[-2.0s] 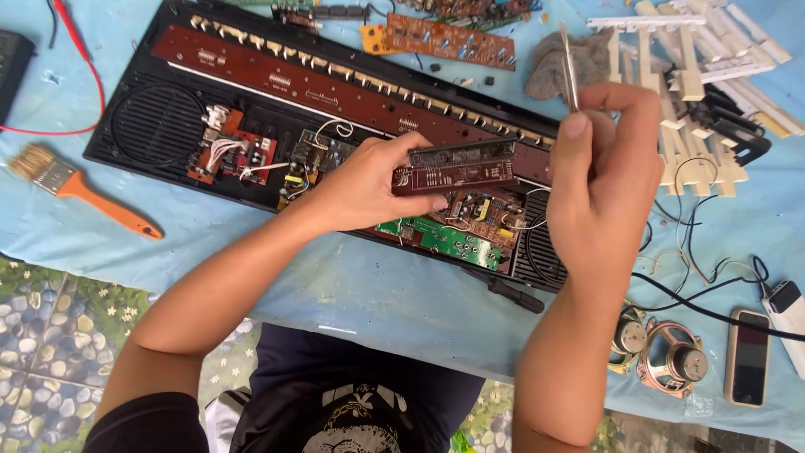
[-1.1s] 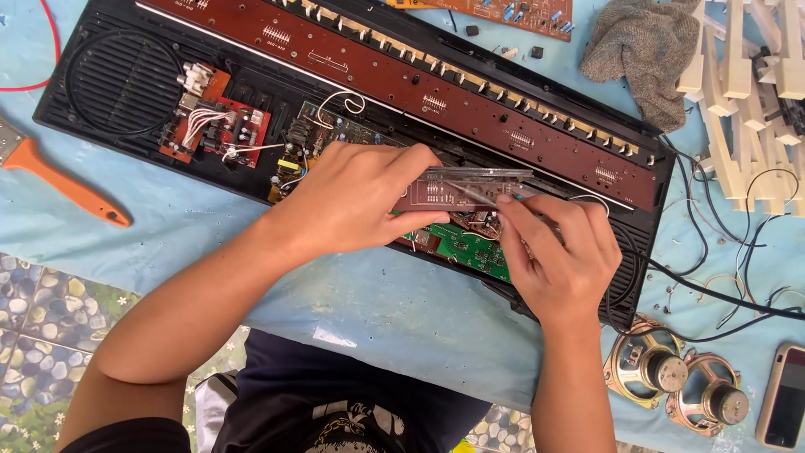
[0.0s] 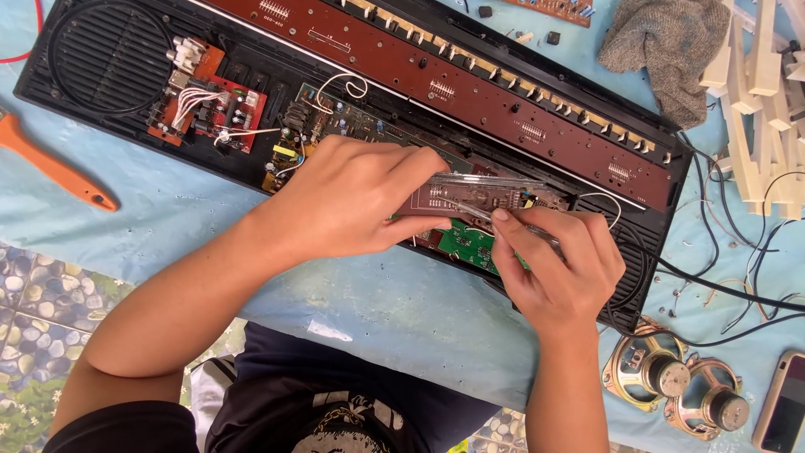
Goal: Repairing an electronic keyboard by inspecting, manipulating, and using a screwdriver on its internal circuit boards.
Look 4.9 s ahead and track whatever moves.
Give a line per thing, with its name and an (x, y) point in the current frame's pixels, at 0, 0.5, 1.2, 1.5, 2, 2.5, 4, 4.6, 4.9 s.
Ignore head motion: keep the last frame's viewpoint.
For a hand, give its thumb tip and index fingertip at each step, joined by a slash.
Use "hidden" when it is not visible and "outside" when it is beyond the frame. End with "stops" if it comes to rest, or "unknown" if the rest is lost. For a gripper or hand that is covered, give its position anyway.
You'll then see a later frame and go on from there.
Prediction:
small maroon circuit board with black module: (458, 198) (459, 195) (466, 239) (509, 168) (506, 177) (507, 180) (521, 195) (517, 196) (515, 199)
thin metal tweezers: (481, 214) (488, 205) (514, 225) (580, 198) (544, 195) (551, 193) (566, 207) (545, 236) (552, 242)
left hand: (440, 221)/(424, 179) (443, 219)/(422, 172) (439, 265)/(457, 194) (488, 225)/(467, 113) (493, 209)/(490, 208) (490, 205)/(476, 217) (494, 214)/(534, 168) (503, 210)/(503, 173) (499, 206)/(500, 181)
right hand: (508, 211)/(495, 216) (514, 209)/(511, 207) (492, 248)/(494, 240) (537, 222)/(537, 208) (523, 212)/(508, 220) (528, 215)/(511, 231) (520, 220)/(511, 206) (511, 221)/(510, 219) (517, 225)/(517, 246)

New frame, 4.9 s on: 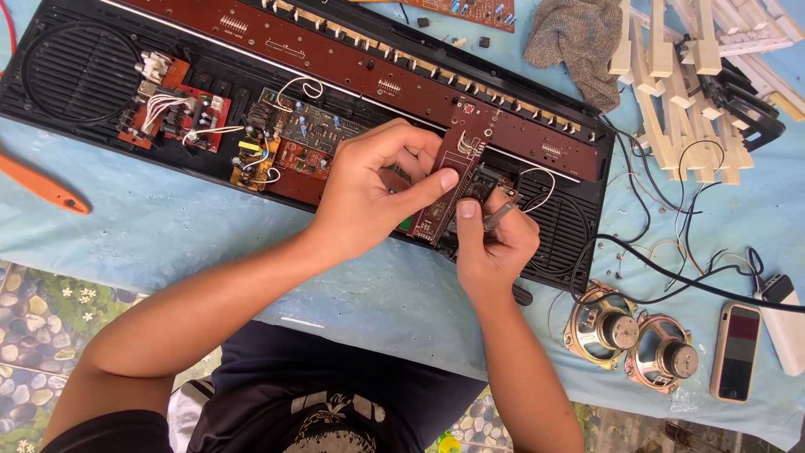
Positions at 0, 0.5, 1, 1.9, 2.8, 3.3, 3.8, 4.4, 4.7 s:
small maroon circuit board with black module: (460, 176) (470, 171) (459, 173) (464, 201) (471, 202) (464, 197) (467, 197) (462, 195) (471, 195)
left hand: (447, 182)/(444, 158) (447, 174)/(466, 156) (441, 178)/(439, 167) (452, 196)/(447, 193) (460, 189)/(452, 196) (449, 174)/(450, 180) (460, 189)/(454, 188) (452, 181)/(436, 183) (455, 182)/(449, 186)
right hand: (467, 202)/(469, 222) (473, 192)/(470, 194) (462, 197)/(466, 186) (475, 223)/(461, 162) (489, 215)/(463, 149) (495, 212)/(443, 171) (501, 211)/(449, 148) (490, 213)/(443, 167) (490, 208)/(481, 157)

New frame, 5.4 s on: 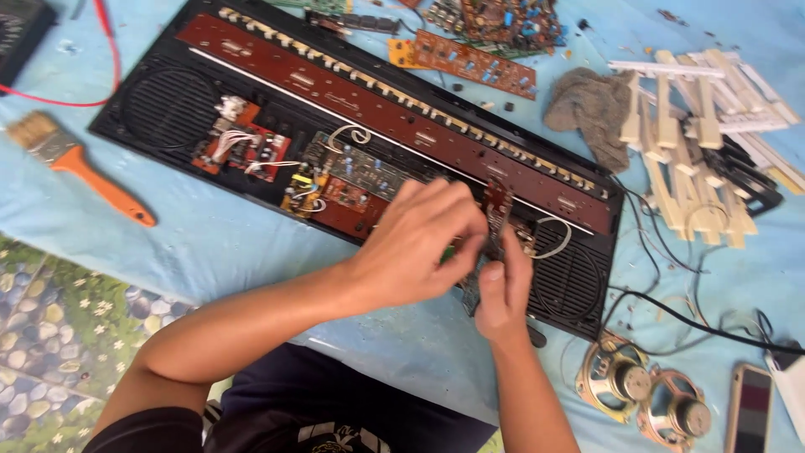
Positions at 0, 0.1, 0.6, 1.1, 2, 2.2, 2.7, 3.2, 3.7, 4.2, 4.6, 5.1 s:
small maroon circuit board with black module: (491, 239) (491, 238) (491, 241) (493, 242) (507, 241) (508, 241) (487, 241) (486, 242) (484, 237) (488, 236) (488, 239) (484, 241)
left hand: (473, 240)/(471, 240) (478, 235)/(475, 239) (484, 226)/(481, 229) (482, 222)/(478, 225) (490, 233)/(499, 214) (492, 235)/(495, 228) (473, 241)/(472, 236) (470, 245)/(469, 244) (466, 250)/(463, 246) (470, 248)/(466, 247) (476, 243)/(473, 245) (471, 238)/(472, 239)
right hand: (495, 266)/(477, 220) (505, 263)/(472, 222) (504, 265)/(505, 228) (517, 264)/(466, 226) (524, 259)/(493, 208) (523, 257)/(489, 209) (487, 263)/(472, 223) (487, 262)/(471, 224) (483, 265)/(469, 215) (489, 263)/(468, 218) (507, 256)/(462, 238) (492, 258)/(486, 212)

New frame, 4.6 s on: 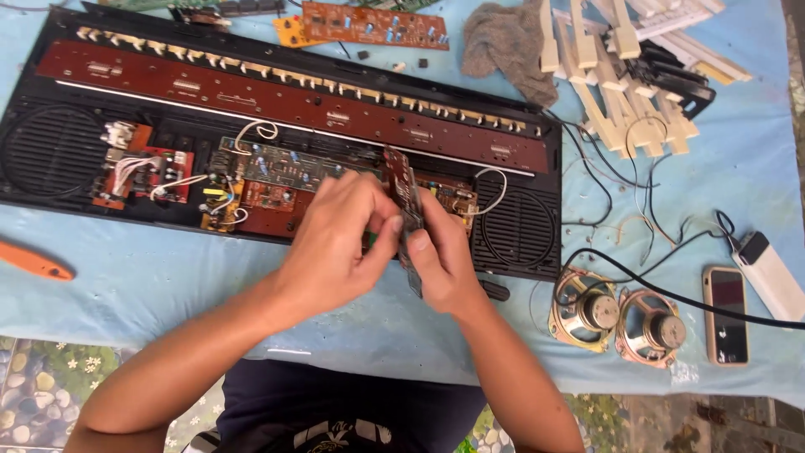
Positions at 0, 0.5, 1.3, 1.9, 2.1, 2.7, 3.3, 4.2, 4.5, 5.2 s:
left hand: (398, 219)/(394, 222) (391, 214)/(392, 216) (394, 217)/(392, 218) (384, 208)/(380, 222) (387, 218)/(382, 230) (384, 225)/(388, 230) (382, 218)/(389, 219) (376, 228)/(380, 231) (380, 221)/(383, 229) (384, 214)/(379, 226)
right hand: (424, 226)/(385, 217) (423, 229)/(413, 183) (434, 228)/(394, 203) (412, 234)/(390, 218) (411, 232)/(386, 216) (417, 231)/(385, 220) (422, 227)/(383, 217) (437, 239)/(438, 199) (428, 235)/(423, 193) (428, 220)/(392, 227)

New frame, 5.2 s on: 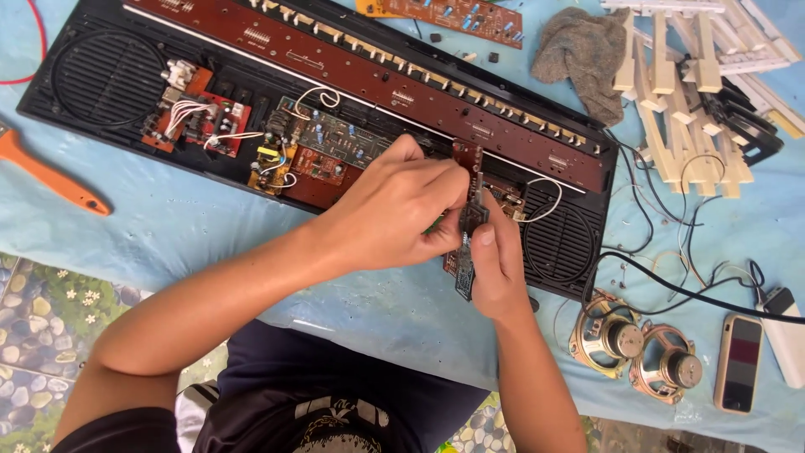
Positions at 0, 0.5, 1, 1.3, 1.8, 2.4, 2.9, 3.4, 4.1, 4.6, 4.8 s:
small maroon circuit board with black module: (470, 216) (482, 218) (481, 217) (480, 214) (516, 221) (525, 228) (515, 237) (498, 248) (475, 245) (494, 236) (493, 228)
thin metal tweezers: hidden (496, 186) (493, 185) (493, 187) (548, 199) (553, 220) (524, 250) (508, 256) (496, 252) (505, 237) (503, 230)
left hand: (448, 203)/(444, 214) (457, 205)/(460, 203) (457, 210)/(453, 205) (457, 215)/(453, 211) (466, 212)/(457, 203) (498, 240)/(496, 230) (483, 244)/(484, 239) (481, 255)/(485, 254) (464, 252)/(465, 251) (478, 246)/(480, 242) (475, 236)/(481, 231)
right hand: (489, 216)/(444, 217) (503, 224)/(457, 215) (499, 224)/(456, 210) (498, 225)/(471, 178) (553, 235)/(491, 178) (546, 257)/(510, 205) (517, 279)/(499, 213) (468, 300)/(492, 234) (456, 297)/(474, 227) (494, 287)/(475, 206) (494, 284)/(477, 203)

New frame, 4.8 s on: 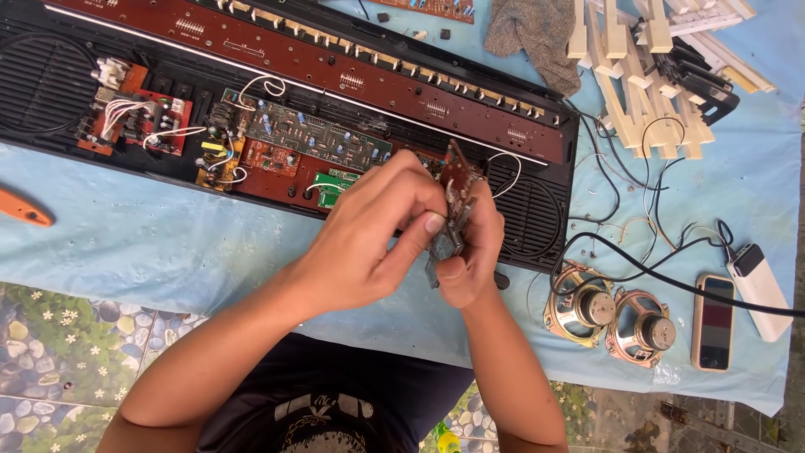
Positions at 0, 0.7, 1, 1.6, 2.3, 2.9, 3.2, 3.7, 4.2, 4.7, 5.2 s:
small maroon circuit board with black module: (452, 211) (463, 209) (466, 201) (478, 201) (485, 199) (519, 207) (520, 207) (495, 206) (484, 205) (475, 201) (474, 199)
thin metal tweezers: (464, 213) (483, 179) (488, 170) (505, 159) (519, 170) (563, 183) (560, 186) (528, 192) (515, 186) (500, 173) (502, 170)
left hand: (432, 221)/(436, 216) (440, 210)/(443, 200) (441, 205)/(445, 195) (446, 196)/(449, 186) (421, 159)/(426, 160) (379, 34)/outside (483, 197)/(491, 192) (466, 209)/(480, 200) (462, 191)/(468, 181) (455, 178)/(459, 169) (451, 177)/(466, 170)
right hand: (453, 270)/(439, 186) (486, 234)/(452, 157) (497, 223)/(459, 158) (515, 209)/(478, 178) (540, 214)/(444, 181) (577, 225)/(505, 172) (574, 235)/(509, 182) (540, 236)/(495, 191) (529, 228)/(480, 195) (511, 214)/(464, 189) (515, 211)/(466, 195)

